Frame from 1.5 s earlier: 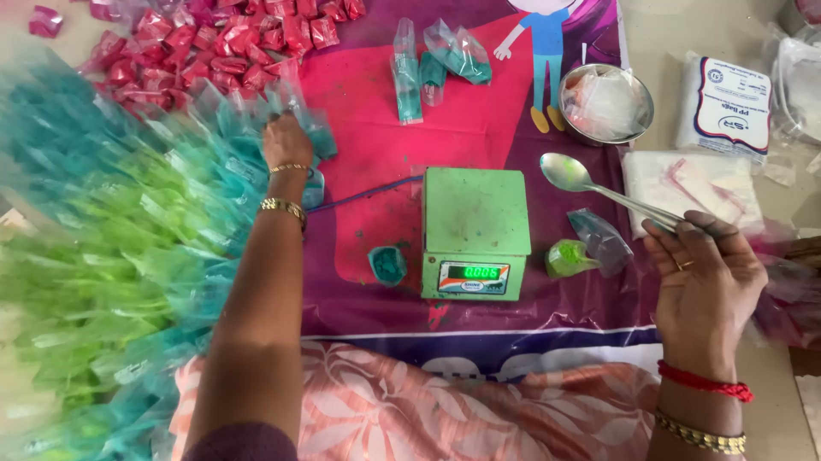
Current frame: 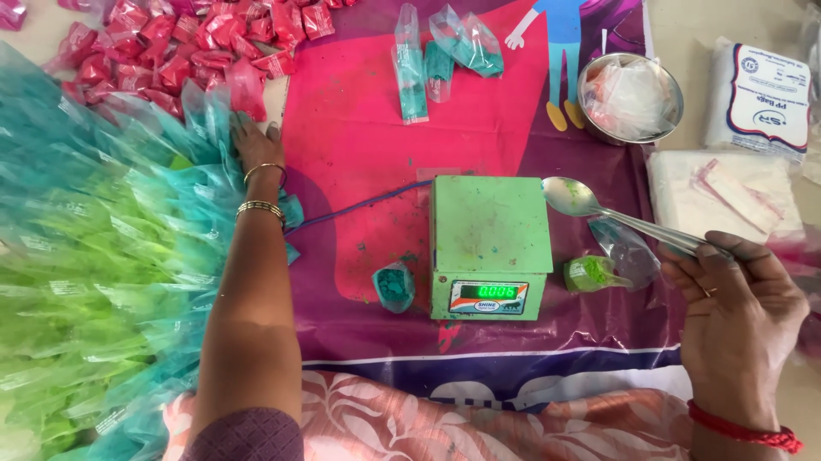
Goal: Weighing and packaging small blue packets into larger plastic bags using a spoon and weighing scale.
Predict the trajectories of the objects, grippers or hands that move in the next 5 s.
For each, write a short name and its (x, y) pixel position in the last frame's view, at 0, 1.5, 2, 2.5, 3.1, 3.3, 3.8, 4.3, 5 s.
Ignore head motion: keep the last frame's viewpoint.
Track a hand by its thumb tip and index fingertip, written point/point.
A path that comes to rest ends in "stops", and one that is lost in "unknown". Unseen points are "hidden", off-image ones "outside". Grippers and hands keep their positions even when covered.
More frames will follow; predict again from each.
steel spoon: (609, 214) (592, 223) (590, 242) (570, 249) (572, 250) (577, 251) (576, 245) (575, 246) (581, 253)
clear packet of teal powder: hidden (389, 144) (349, 217) (323, 250) (324, 262) (324, 262) (324, 262) (323, 252) (341, 251)
left hand: (275, 123)/(240, 113) (364, 122)/(368, 121) (335, 203)/(335, 193) (308, 240)/(308, 216) (310, 250)/(310, 249) (307, 248)/(303, 237) (309, 243)/(293, 233) (323, 250)/(309, 244) (338, 243)/(328, 239)
right hand: (709, 256)/(709, 244) (692, 255)/(690, 243) (681, 272)/(678, 260) (657, 274)/(657, 264) (657, 269)/(655, 261) (661, 270)/(661, 261) (661, 268)/(662, 258) (659, 266)/(659, 257) (671, 270)/(670, 263)

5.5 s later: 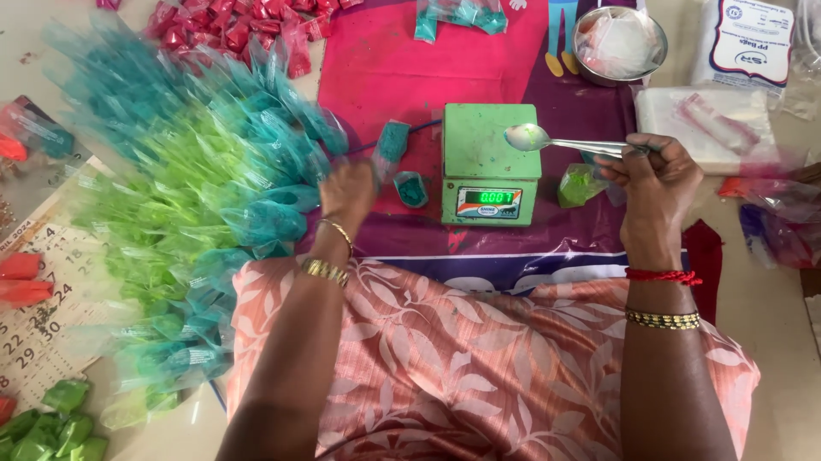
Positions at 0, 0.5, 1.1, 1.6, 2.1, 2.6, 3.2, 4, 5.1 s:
steel spoon: (557, 142) (567, 144) (586, 129) (604, 135) (602, 150) (609, 178) (613, 198) (599, 206) (595, 207)
clear packet of teal powder: (377, 170) (380, 164) (412, 145) (487, 149) (464, 126) stops
left hand: (369, 176)/(365, 175) (370, 158)/(367, 158) (398, 138)/(401, 138) (487, 126)/(486, 124) (464, 150)/(472, 117) (372, 220)/(373, 211) (379, 204)/(380, 196) (390, 192)/(383, 180) (442, 122)/(458, 104)
right hand: (628, 148)/(627, 141) (640, 150)/(639, 143) (663, 144)/(664, 135) (678, 151)/(677, 142) (672, 168)/(673, 157) (680, 207)/(680, 200) (682, 229)/(683, 221) (675, 247)/(676, 236) (674, 245)/(670, 236)

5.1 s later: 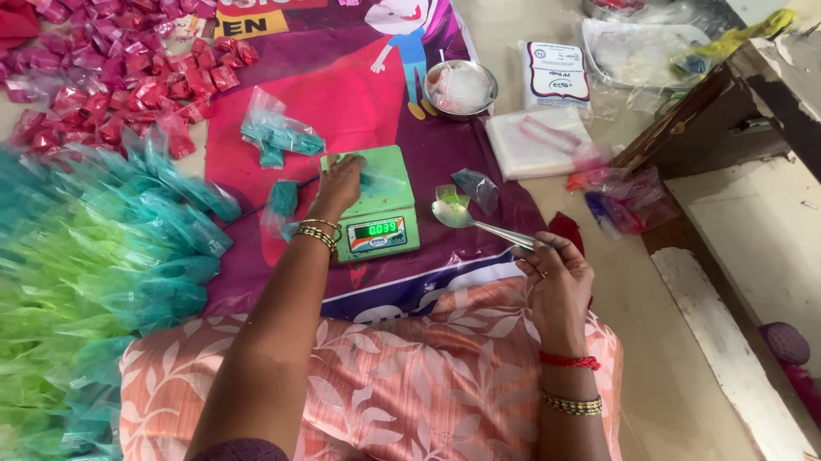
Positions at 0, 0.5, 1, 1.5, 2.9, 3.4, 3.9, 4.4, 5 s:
steel spoon: (480, 225) (486, 226) (484, 224) (472, 237) (293, 244) (309, 246) (329, 241) (416, 232) (388, 218)
clear packet of teal powder: (371, 182) (357, 181) (352, 174) (359, 183) stops
left hand: (350, 179)/(362, 162) (410, 200)/(402, 178) (379, 202)/(378, 183) (285, 233)/(281, 230) (289, 232)/(303, 238) (291, 234)/(307, 238) (289, 232)/(301, 234) stops
right hand: (543, 243)/(539, 237) (548, 246)/(545, 239) (545, 247)/(542, 240) (533, 254)/(532, 247) (311, 251)/(305, 235) (326, 253)/(322, 238) (378, 250)/(373, 239) (459, 251)/(458, 245) (408, 243)/(401, 230)

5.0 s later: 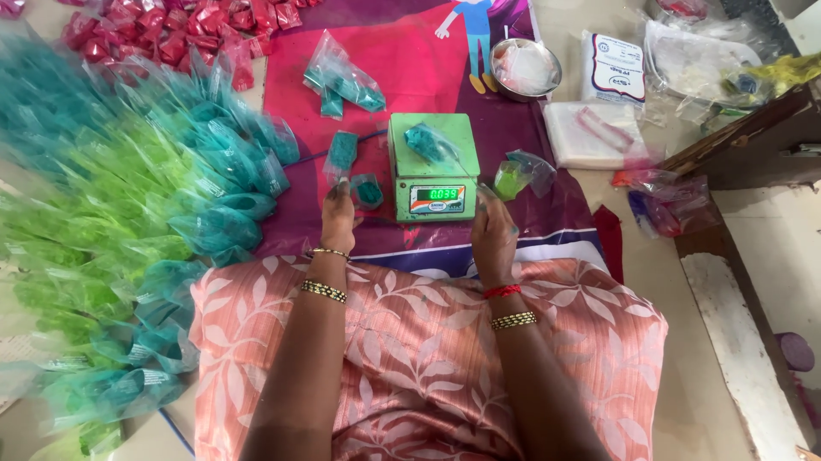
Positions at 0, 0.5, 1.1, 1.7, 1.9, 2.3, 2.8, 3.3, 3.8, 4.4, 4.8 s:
steel spoon: (470, 178) (483, 184) (576, 175) (582, 174) (589, 182) (581, 196) (564, 211) (559, 203) (552, 202) (557, 189) (554, 198)
clear packet of teal powder: (428, 143) (428, 143) (428, 143) (428, 143) (425, 134) (392, 127) (257, 117) hidden hidden hidden hidden
clear packet of teal powder: (361, 91) (361, 91) (361, 91) (361, 91) (361, 91) (361, 91) (361, 91) (361, 91) (376, 105) (325, 119) (313, 201)
left hand: (343, 181)/(348, 185) (340, 180)/(343, 182) (337, 176)/(339, 181) (442, 185)/(445, 170) (454, 163)/(454, 144) (381, 107)/(391, 99) (251, 97)/(259, 96) (357, 93)/(340, 83) (352, 101)/(351, 94) (305, 111)/(308, 95) (310, 180)/(304, 180)
right hand: (484, 204)/(480, 191) (518, 211)/(521, 203) (621, 214)/(623, 207) (621, 218)/(621, 212) (629, 225)/(630, 219) (629, 235)/(628, 229) (622, 251)/(616, 243) (617, 237)/(612, 232) (611, 237)/(608, 227) (605, 224)/(605, 215) (605, 229)/(605, 222)

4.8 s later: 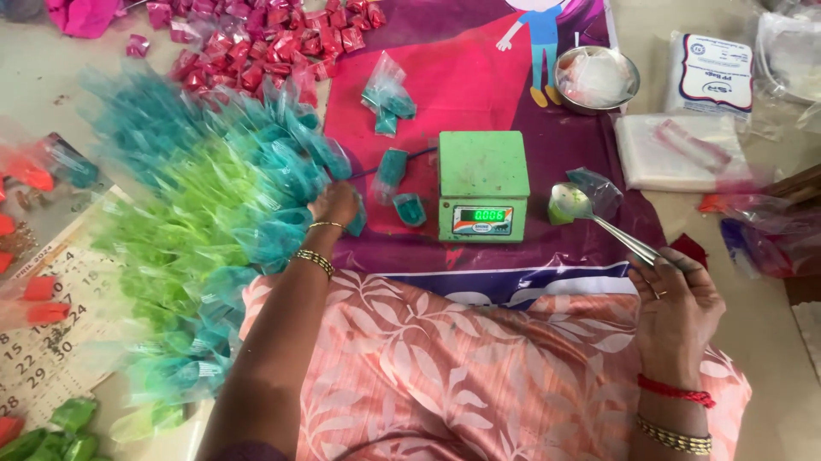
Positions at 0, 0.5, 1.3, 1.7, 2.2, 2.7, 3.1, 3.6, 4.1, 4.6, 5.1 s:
steel spoon: (600, 222) (600, 220) (603, 220) (602, 216) (606, 215) (603, 217) (592, 220) (585, 227) (581, 221) stops
clear packet of teal powder: (354, 214) (369, 211) (377, 190) (467, 155) (497, 154) (484, 147) (484, 147) (484, 147) (484, 147) (472, 144) (480, 142)
left hand: (354, 194)/(349, 193) (377, 215)/(366, 207) (362, 175)/(358, 174) (457, 125)/(456, 126) (503, 142)/(490, 132) (465, 150)/(466, 131) (377, 192)/(376, 186) (389, 194)/(391, 191) (488, 179)/(447, 147) (452, 162)/(454, 135) (495, 169)/(459, 119)
right hand: (664, 262)/(666, 253) (665, 256)/(664, 248) (670, 256)/(667, 247) (669, 252)/(664, 243) (671, 251)/(665, 242) (667, 251)/(662, 243) (651, 254)/(653, 245) (645, 256)/(644, 248) (646, 255)/(645, 244) stops

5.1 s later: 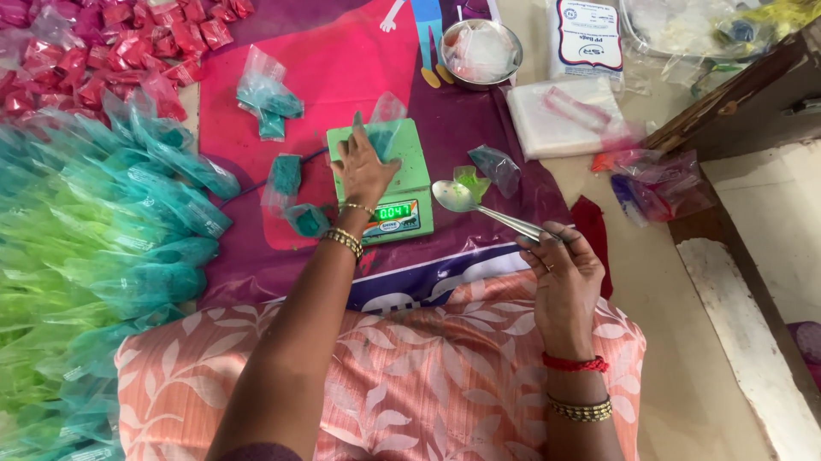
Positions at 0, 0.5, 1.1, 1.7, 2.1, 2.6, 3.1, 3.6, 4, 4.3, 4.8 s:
steel spoon: (486, 211) (492, 211) (400, 137) (379, 154) (383, 151) (392, 155) (396, 159) (408, 151) (422, 137) (424, 128) (429, 121)
clear packet of teal powder: (381, 137) (378, 145) (386, 148) (379, 161) (378, 158) (380, 159) (381, 160) (376, 158) stops
left hand: (402, 164)/(355, 115) (368, 169)/(364, 120) (378, 200)/(362, 170) (389, 195)/(364, 159) (387, 194)/(362, 159) (389, 194)/(363, 160) (390, 194)/(363, 161) (387, 193)/(361, 159) (373, 190)/(346, 158) (368, 187)/(344, 157) (347, 176)/(326, 146)
right hand: (549, 236)/(547, 228) (556, 237)/(554, 229) (437, 144)/(422, 126) (422, 154)/(415, 144) (425, 150)/(419, 140) (429, 152)/(426, 143) (439, 154)/(433, 144) (459, 143)/(453, 135) (482, 134)/(476, 129) (491, 125)/(487, 124) (504, 122)/(498, 118)

